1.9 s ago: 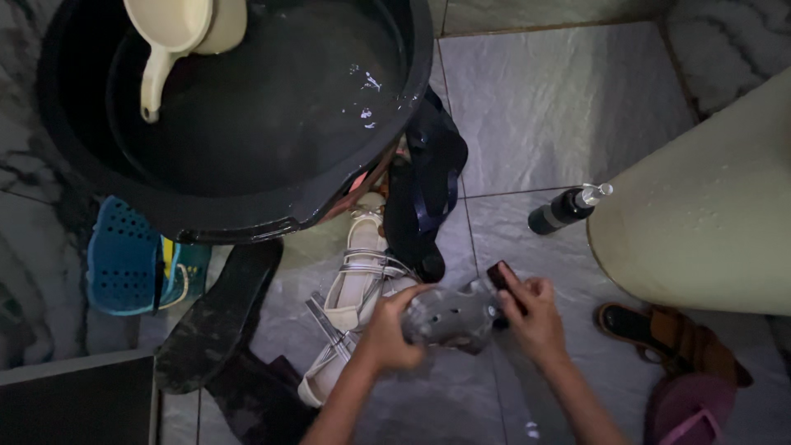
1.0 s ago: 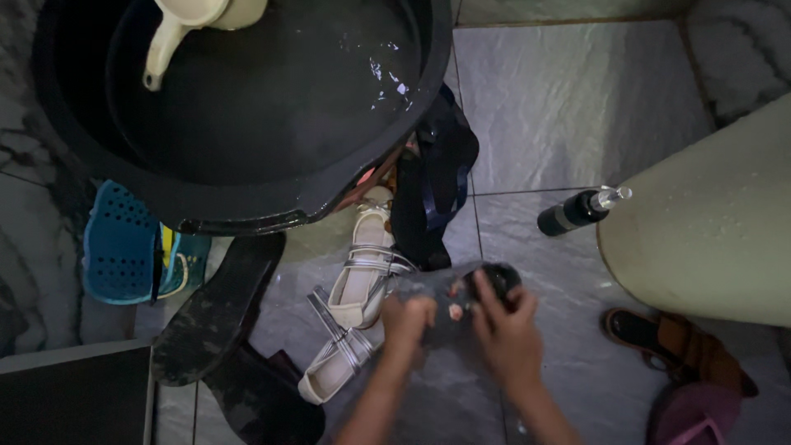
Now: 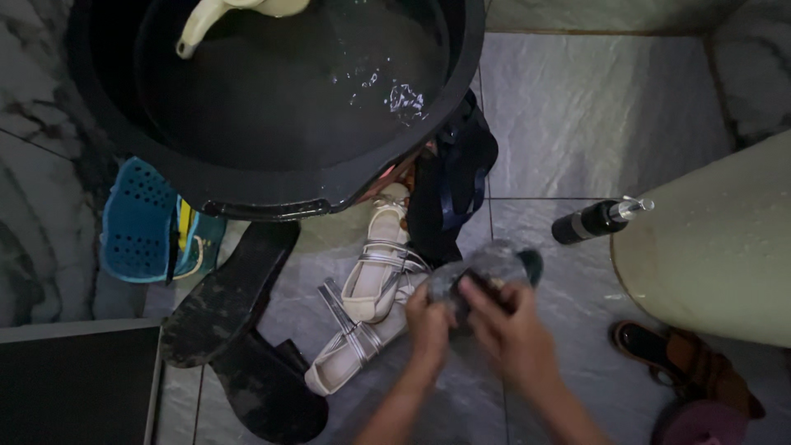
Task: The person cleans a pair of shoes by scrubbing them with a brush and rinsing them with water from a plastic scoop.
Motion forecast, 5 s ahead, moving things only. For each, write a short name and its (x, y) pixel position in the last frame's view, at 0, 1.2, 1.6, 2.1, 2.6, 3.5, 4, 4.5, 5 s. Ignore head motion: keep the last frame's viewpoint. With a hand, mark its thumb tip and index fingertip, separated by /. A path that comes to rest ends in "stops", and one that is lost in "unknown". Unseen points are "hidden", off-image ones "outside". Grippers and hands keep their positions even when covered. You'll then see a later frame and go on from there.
gray clog with charms: (480, 279) (474, 280) (473, 282) (468, 297) (490, 294) (501, 302) (527, 258) (500, 271) (495, 271)
dark scrub brush: (482, 294) (486, 315) (484, 308) (524, 245) (530, 283) (574, 282) (596, 217) (573, 151) (577, 251)
left hand: (445, 306)/(449, 282) (426, 290)/(444, 282) (423, 297)/(444, 287) (422, 304)/(442, 300) (522, 312)/(495, 269) (521, 323)/(512, 311) (538, 290)/(483, 211) (463, 206)/(517, 219) (468, 216)/(501, 220)
right hand: (491, 309)/(486, 274) (488, 327)/(489, 294) (486, 311)/(483, 274) (513, 259)/(516, 234) (539, 277)/(540, 256) (557, 282)/(558, 284) (559, 242)/(584, 205) (538, 176)/(540, 172) (555, 260)/(568, 217)

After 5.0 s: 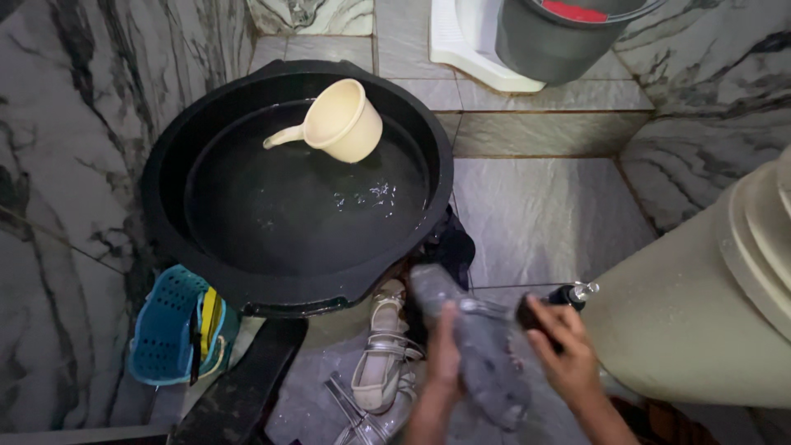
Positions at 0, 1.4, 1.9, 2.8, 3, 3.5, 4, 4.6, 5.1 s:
gray clog with charms: (477, 345) (475, 361) (501, 386) (482, 397) (485, 364) (493, 336) (488, 341) (473, 349) (467, 361)
dark scrub brush: (536, 321) (494, 324) (538, 325) (518, 337) (538, 320) (516, 351) (504, 359) (516, 329) (507, 343)
left hand: (450, 300)/(476, 302) (439, 326)/(470, 315) (461, 326)/(486, 328) (451, 349)/(445, 314) (481, 354)/(450, 312) (518, 371)/(478, 299) (507, 379)/(483, 307) (476, 389)/(446, 318) (454, 400)/(451, 364)
right hand: (522, 330)/(525, 295) (498, 354)/(483, 314) (545, 323)/(537, 293) (522, 353)/(507, 325) (547, 317)/(534, 294) (515, 360)/(514, 319) (498, 364)/(490, 327) (523, 312)/(512, 292) (494, 361)/(479, 331)

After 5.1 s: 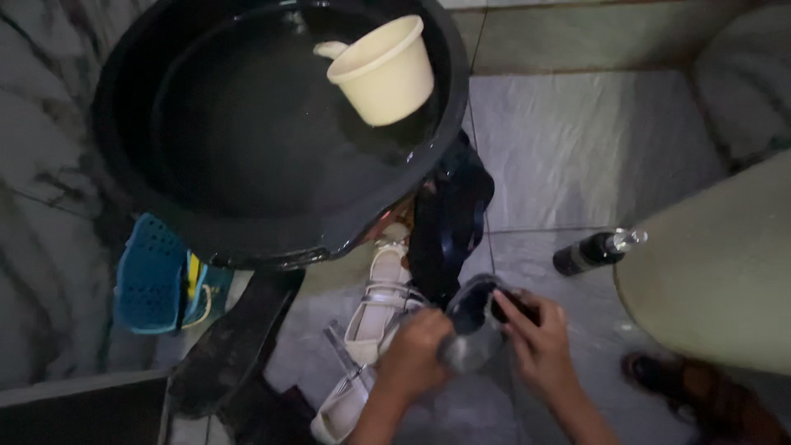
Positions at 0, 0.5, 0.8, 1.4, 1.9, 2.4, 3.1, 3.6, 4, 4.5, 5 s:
gray clog with charms: (470, 324) (477, 305) (486, 315) (518, 282) (523, 261) (520, 264) (524, 270) (520, 272) (524, 271) (528, 272) (564, 332)
dark scrub brush: (515, 309) (514, 311) (555, 284) (537, 342) (537, 282) (526, 290) (539, 293) (527, 334) (561, 296) (526, 305) (638, 373)
left hand: (452, 363)/(451, 327) (461, 363)/(440, 329) (469, 354)/(464, 348) (498, 274)/(525, 245) (516, 263)/(544, 259) (518, 265)/(545, 257) (524, 258)/(546, 253) (522, 255)/(544, 249) (526, 256)/(547, 249) (529, 258)/(549, 248) (516, 345)/(521, 276)
right hand: (500, 327)/(483, 295) (501, 316)/(500, 305) (553, 292)/(551, 277) (540, 352)/(548, 324) (512, 292)/(522, 283) (512, 309)/(516, 287) (533, 318)/(534, 285) (534, 348)/(528, 312) (578, 325)/(552, 294) (520, 324)/(524, 305) (645, 389)/(607, 389)

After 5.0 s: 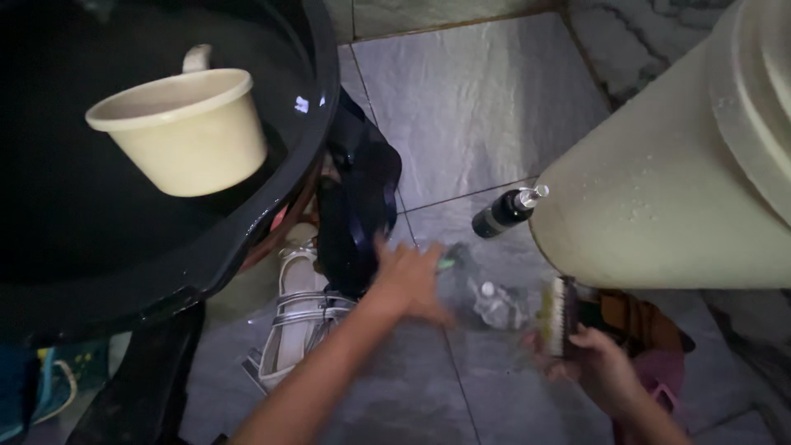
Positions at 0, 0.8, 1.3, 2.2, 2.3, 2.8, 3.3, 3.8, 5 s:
gray clog with charms: (488, 297) (426, 368) (424, 382) (416, 371) (414, 369) (431, 341) (397, 333) (394, 328) (420, 307)
dark scrub brush: (559, 316) (430, 291) (418, 316) (455, 303) (460, 319) (476, 265) (450, 273) (420, 327) (447, 343)
left hand: (444, 324)/(438, 251) (399, 338)/(421, 351) (403, 352)/(427, 363) (391, 343)/(417, 358) (386, 342)/(413, 355) (404, 351)/(420, 342) (412, 337)/(366, 275) (429, 340)/(365, 285) (404, 331)/(371, 333)
right hand: (566, 331)/(536, 338) (432, 309)/(425, 283) (421, 328)/(406, 302) (463, 316)/(459, 289) (464, 325)/(461, 294) (454, 279)/(459, 278) (419, 307)/(436, 264) (419, 338)/(411, 283) (451, 354)/(438, 315)

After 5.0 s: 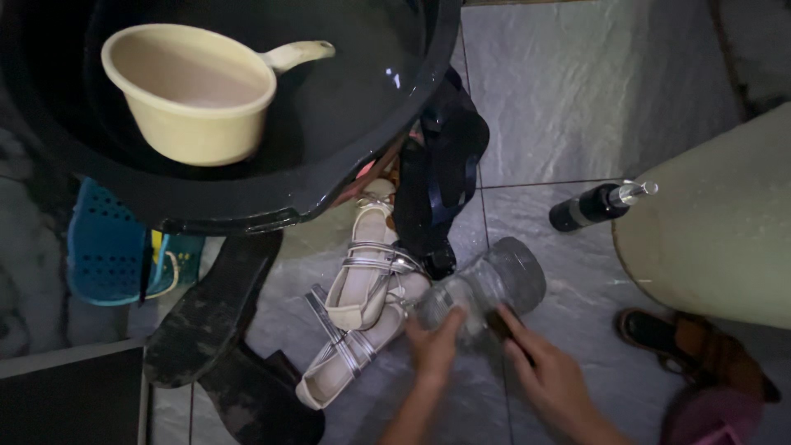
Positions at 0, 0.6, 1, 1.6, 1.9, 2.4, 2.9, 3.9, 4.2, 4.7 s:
gray clog with charms: (480, 290) (475, 299) (480, 311) (461, 290) (467, 291) (461, 284) (464, 278) (493, 272) (491, 275) (487, 270)
dark scrub brush: (504, 329) (495, 289) (547, 285) (520, 260) (524, 247) (526, 255) (528, 242) (479, 306) (498, 292) (550, 260)
left hand: (459, 308)/(424, 303) (478, 329)/(434, 314) (467, 349)/(434, 321) (448, 320)/(426, 309) (450, 318)/(428, 304) (437, 301)/(429, 300) (436, 299)/(431, 295) (500, 295)/(473, 239) (498, 302)/(479, 240) (510, 293)/(471, 232)
right hand: (506, 341)/(502, 301) (508, 287)/(509, 261) (553, 280)/(551, 257) (518, 270)/(519, 245) (521, 260)/(523, 232) (523, 270)/(528, 244) (533, 244)/(534, 224) (496, 298)/(507, 245) (496, 299)/(504, 253) (524, 285)/(529, 233)

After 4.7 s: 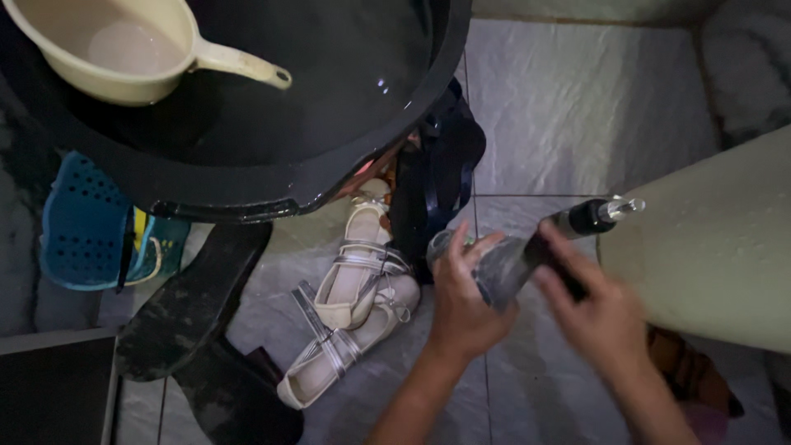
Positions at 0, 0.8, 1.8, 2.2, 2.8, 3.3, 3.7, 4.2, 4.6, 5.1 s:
gray clog with charms: (492, 267) (469, 243) (446, 235) (450, 254) (421, 289) (244, 350) (166, 317) (163, 294) (177, 292) (179, 302)
dark scrub brush: (556, 260) (530, 234) (462, 273) (488, 271) (468, 256) (457, 267) stops
cream plastic water scoop: (106, 44) (106, 44) (106, 44) (106, 44) (106, 44) outside outside outside outside (153, 65)
left hand: (512, 291)/(478, 228) (466, 291)/(470, 200) (451, 276)/(458, 219) (457, 298)/(453, 224) (401, 325)/(407, 265) (236, 397)/(186, 318) (175, 363)/(108, 282) (169, 337)/(107, 264) (164, 332)/(100, 258) (176, 322)/(108, 252)
right hand: (527, 283)/(535, 232) (537, 221)/(517, 212) (462, 295)/(478, 248) (481, 289)/(502, 251) (465, 249)/(476, 208) (232, 61)/(228, 32) (197, 22)/outside (166, 3)/outside (201, 44)/(236, 37) (274, 96)/(279, 90)

